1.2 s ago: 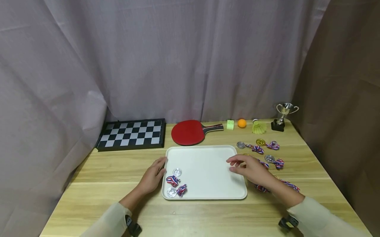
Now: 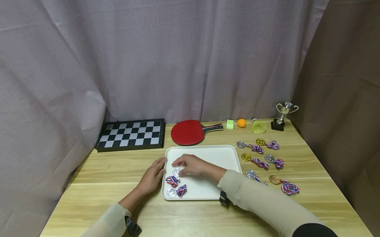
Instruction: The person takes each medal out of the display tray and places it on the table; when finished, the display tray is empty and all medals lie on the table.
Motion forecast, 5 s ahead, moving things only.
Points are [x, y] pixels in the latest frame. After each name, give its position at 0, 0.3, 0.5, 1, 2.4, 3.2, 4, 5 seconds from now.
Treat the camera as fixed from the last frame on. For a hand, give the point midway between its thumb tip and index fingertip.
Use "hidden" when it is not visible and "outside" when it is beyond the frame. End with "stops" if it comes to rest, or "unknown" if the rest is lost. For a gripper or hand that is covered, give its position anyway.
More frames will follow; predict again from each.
silver medal with striped ribbon: [175, 176] [175, 177] [175, 177] [177, 173] hidden [287, 142] hidden [290, 144]

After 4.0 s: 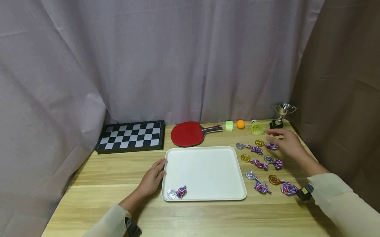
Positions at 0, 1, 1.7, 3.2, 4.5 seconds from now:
silver medal with striped ribbon: [177, 193] [177, 193] [175, 193] [210, 183] [295, 163]
right hand: [271, 134] [189, 178] [177, 193] [209, 177] [295, 158]

